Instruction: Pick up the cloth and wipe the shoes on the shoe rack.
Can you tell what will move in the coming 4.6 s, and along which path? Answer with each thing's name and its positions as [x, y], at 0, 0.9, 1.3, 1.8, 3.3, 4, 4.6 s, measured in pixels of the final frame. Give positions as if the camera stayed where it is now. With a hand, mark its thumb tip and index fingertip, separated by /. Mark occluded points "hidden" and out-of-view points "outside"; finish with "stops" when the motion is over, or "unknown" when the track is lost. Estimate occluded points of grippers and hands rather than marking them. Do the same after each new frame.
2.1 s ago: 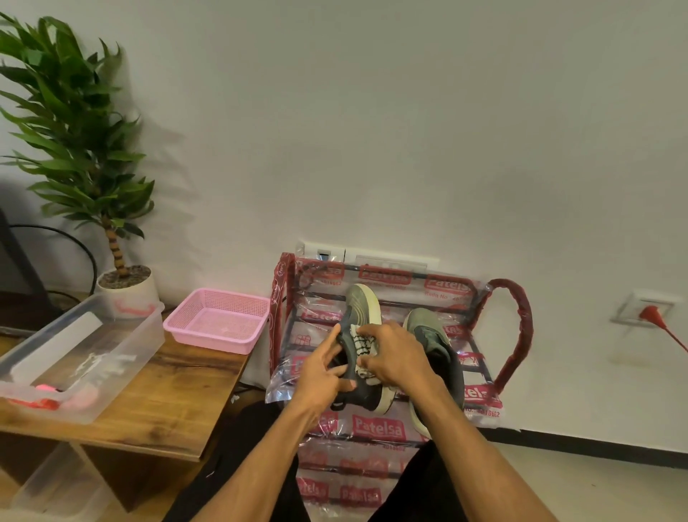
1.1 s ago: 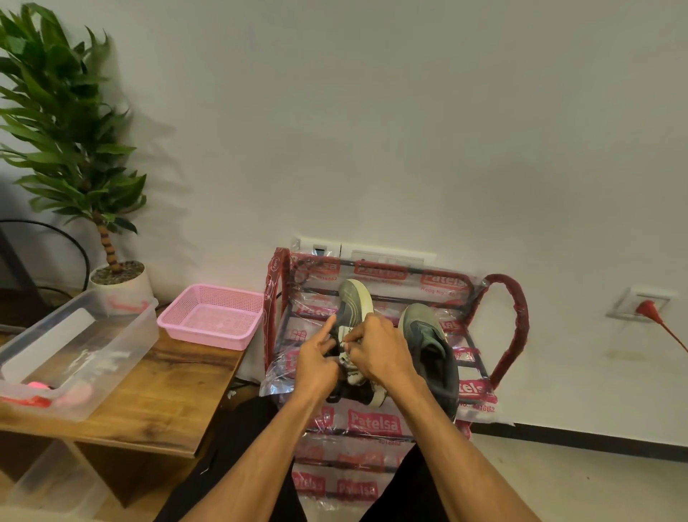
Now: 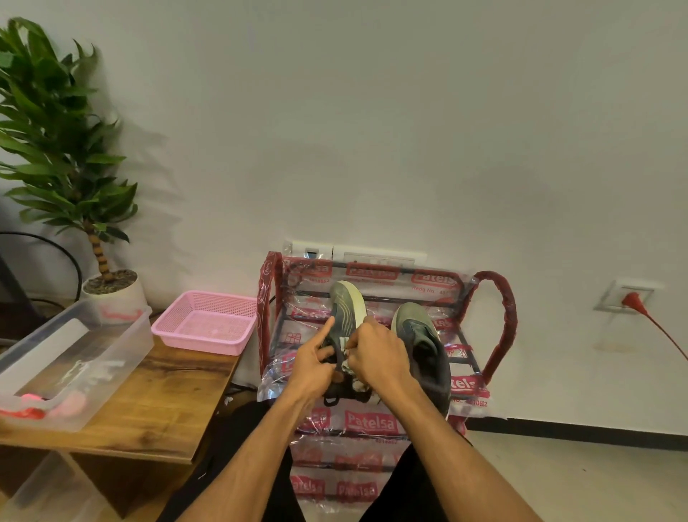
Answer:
gray-green sneaker: [347, 340] [350, 345] [343, 340] [337, 340] [345, 343] [334, 338] [325, 336]
checkered cloth: [350, 360] [375, 341] [344, 368] [346, 367] [369, 380] [349, 353] [346, 355]
left hand: [337, 376]/[334, 319] [341, 386]/[340, 320] [330, 386]/[329, 328] [327, 380]/[326, 326] [336, 378]/[343, 321] [321, 343]/[333, 315] [323, 352]/[336, 328]
right hand: [354, 349]/[356, 341] [368, 331]/[366, 308] [351, 365]/[349, 358] [347, 345]/[349, 334] [355, 346]/[358, 335] [345, 361]/[343, 327] [339, 347]/[348, 328]

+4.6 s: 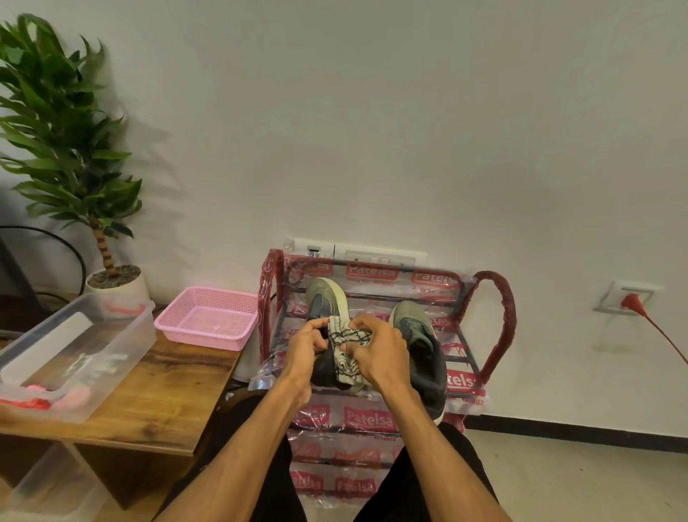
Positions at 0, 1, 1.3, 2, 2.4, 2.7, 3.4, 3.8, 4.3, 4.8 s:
gray-green sneaker: [326, 332] [335, 345] [336, 347] [340, 343] [343, 347] [341, 345] [342, 346] [344, 347] [348, 348] [342, 354]
checkered cloth: [346, 351] [356, 353] [352, 315] [342, 283] [354, 313] [352, 296] [365, 308] [378, 344] [385, 353] [382, 351]
left hand: [324, 347]/[337, 325] [336, 331]/[332, 308] [351, 341]/[336, 305] [365, 345]/[346, 304] [363, 341]/[339, 302] [360, 338]/[336, 301] [359, 339]/[335, 303] [365, 344]/[341, 302] [337, 344]/[339, 304] [339, 331]/[357, 312]
right hand: [340, 343]/[349, 324] [345, 345]/[356, 326] [349, 313]/[351, 294] [352, 285]/[348, 274] [353, 297]/[354, 298] [360, 291]/[359, 290] [370, 297]/[361, 290] [369, 326]/[363, 328] [381, 335]/[366, 331] [382, 331]/[368, 329]

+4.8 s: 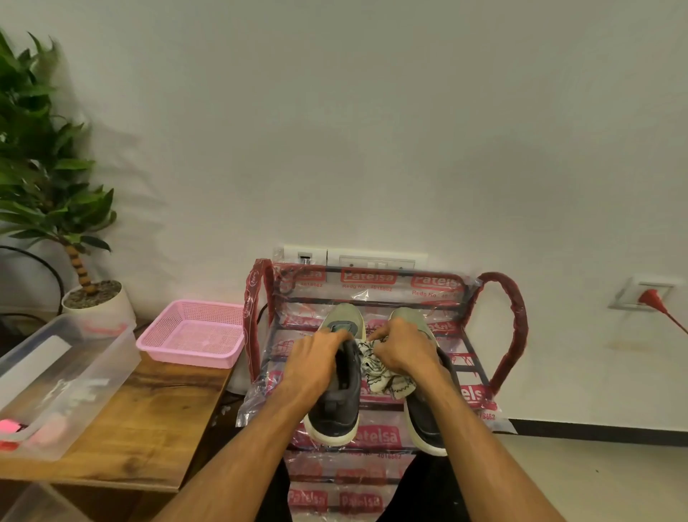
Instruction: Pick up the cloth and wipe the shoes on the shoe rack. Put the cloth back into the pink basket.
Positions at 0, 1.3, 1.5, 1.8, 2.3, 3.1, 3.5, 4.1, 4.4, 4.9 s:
gray-green sneaker: [338, 373] [337, 371] [326, 372] [321, 369] [322, 370] [319, 356] stops
gray-green sneaker: [423, 381] [423, 381] [423, 381] [423, 381] [423, 381] [426, 382] [420, 382] [373, 371] [374, 372] [375, 358]
checkered cloth: [382, 369] [395, 368] [392, 370] [387, 373] [401, 357] [491, 366] [488, 374] [455, 369] [447, 370] [430, 337]
left hand: [333, 349]/[352, 326] [335, 349]/[357, 330] [326, 346]/[340, 338] [317, 347]/[335, 335] [333, 340]/[345, 320] [433, 371]/[461, 348] [426, 355]/[432, 345] [381, 347]/[388, 343] [380, 347]/[390, 343] [361, 323]/[372, 294]
right hand: [380, 348]/[365, 344] [394, 347]/[384, 334] [390, 350]/[379, 337] [383, 353]/[374, 340] [397, 338]/[386, 324] [492, 343]/[482, 333] [488, 353]/[476, 340] [451, 351]/[440, 337] [441, 350]/[431, 333] [427, 310]/[415, 321]

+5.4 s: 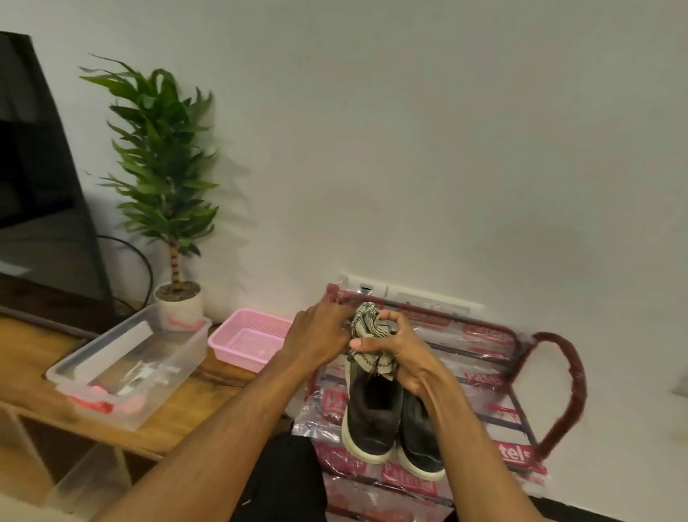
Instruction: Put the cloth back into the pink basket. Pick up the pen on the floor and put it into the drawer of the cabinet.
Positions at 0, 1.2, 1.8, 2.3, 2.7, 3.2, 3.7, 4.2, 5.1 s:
checkered cloth: [372, 337] [266, 316] [261, 345] [263, 345] [259, 339] [269, 343] hidden hidden hidden
left hand: [359, 322]/[359, 318] [238, 346]/[244, 331] [246, 354]/[246, 348] [246, 354]/[245, 346] [245, 354]/[252, 336] [252, 318]/[261, 304] [383, 308]/[395, 302] [646, 498]/[664, 490] outside
right hand: [352, 354]/[370, 318] [278, 330]/[272, 313] [269, 346]/[274, 345] [268, 355]/[269, 343] [266, 345]/[271, 332] [275, 319]/[273, 307] [408, 330]/[399, 319] [677, 504]/[668, 488] outside

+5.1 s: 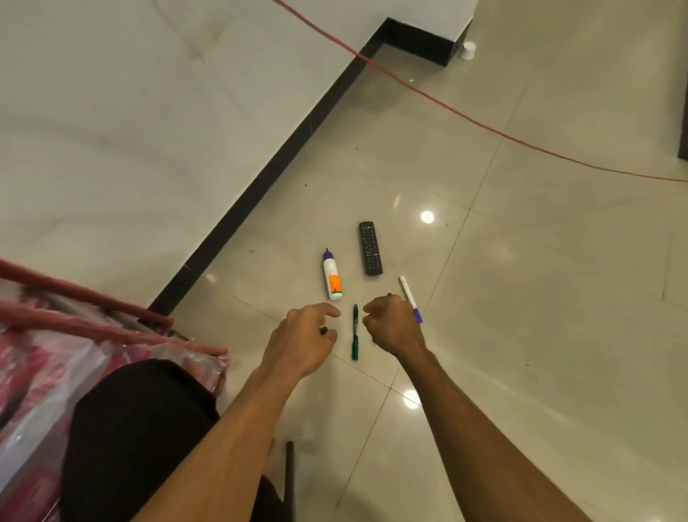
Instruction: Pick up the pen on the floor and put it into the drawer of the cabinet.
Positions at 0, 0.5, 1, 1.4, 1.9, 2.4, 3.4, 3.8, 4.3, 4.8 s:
green-capped pen: [355, 333] [355, 333] [356, 325] [342, 310] [322, 303] [334, 301] [323, 284] [317, 284] [331, 298] [334, 292]
dark blue-black pen: [384, 314] [384, 314] [384, 314] [384, 314] [384, 314] [384, 314] [351, 278] [324, 287] [336, 303] [340, 297]
left hand: [336, 329]/[340, 308] [344, 309]/[345, 290] [345, 305]/[346, 290] [334, 304]/[331, 292] [326, 286]/[326, 282] [340, 285]/[337, 279] [330, 273]/[329, 276] [328, 272]/[326, 269] [344, 291]/[341, 284] [348, 284]/[344, 276]
right hand: [366, 319]/[363, 309] [360, 334]/[363, 326] [355, 336]/[362, 326] [341, 317]/[343, 312] [331, 310]/[327, 303] [383, 318]/[385, 315] [348, 283]/[353, 278] [326, 291]/[327, 286] [393, 291]/[399, 287] [404, 302]/[406, 295]

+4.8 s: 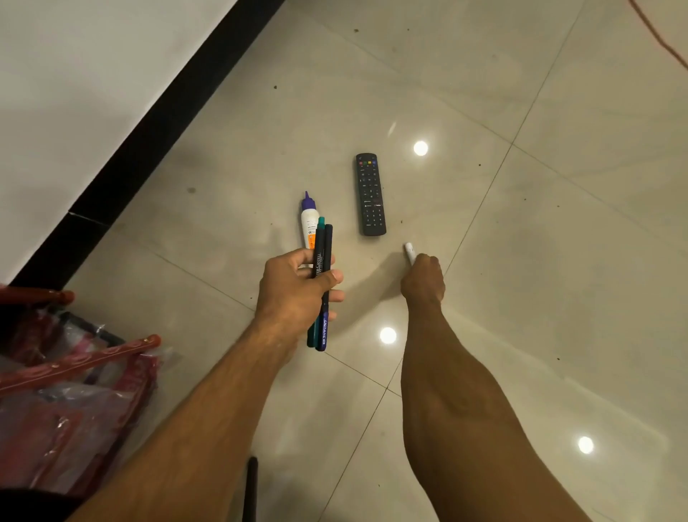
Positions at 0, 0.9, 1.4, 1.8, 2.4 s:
green-capped pen: [316, 282] [167, 358] hidden hidden hidden
white marker with blue cap: [417, 267] [219, 407] hidden hidden hidden
left hand: [341, 269]/[333, 255] [209, 330]/[200, 307] unknown
right hand: [414, 276]/[417, 266] [314, 264]/[321, 251] unknown

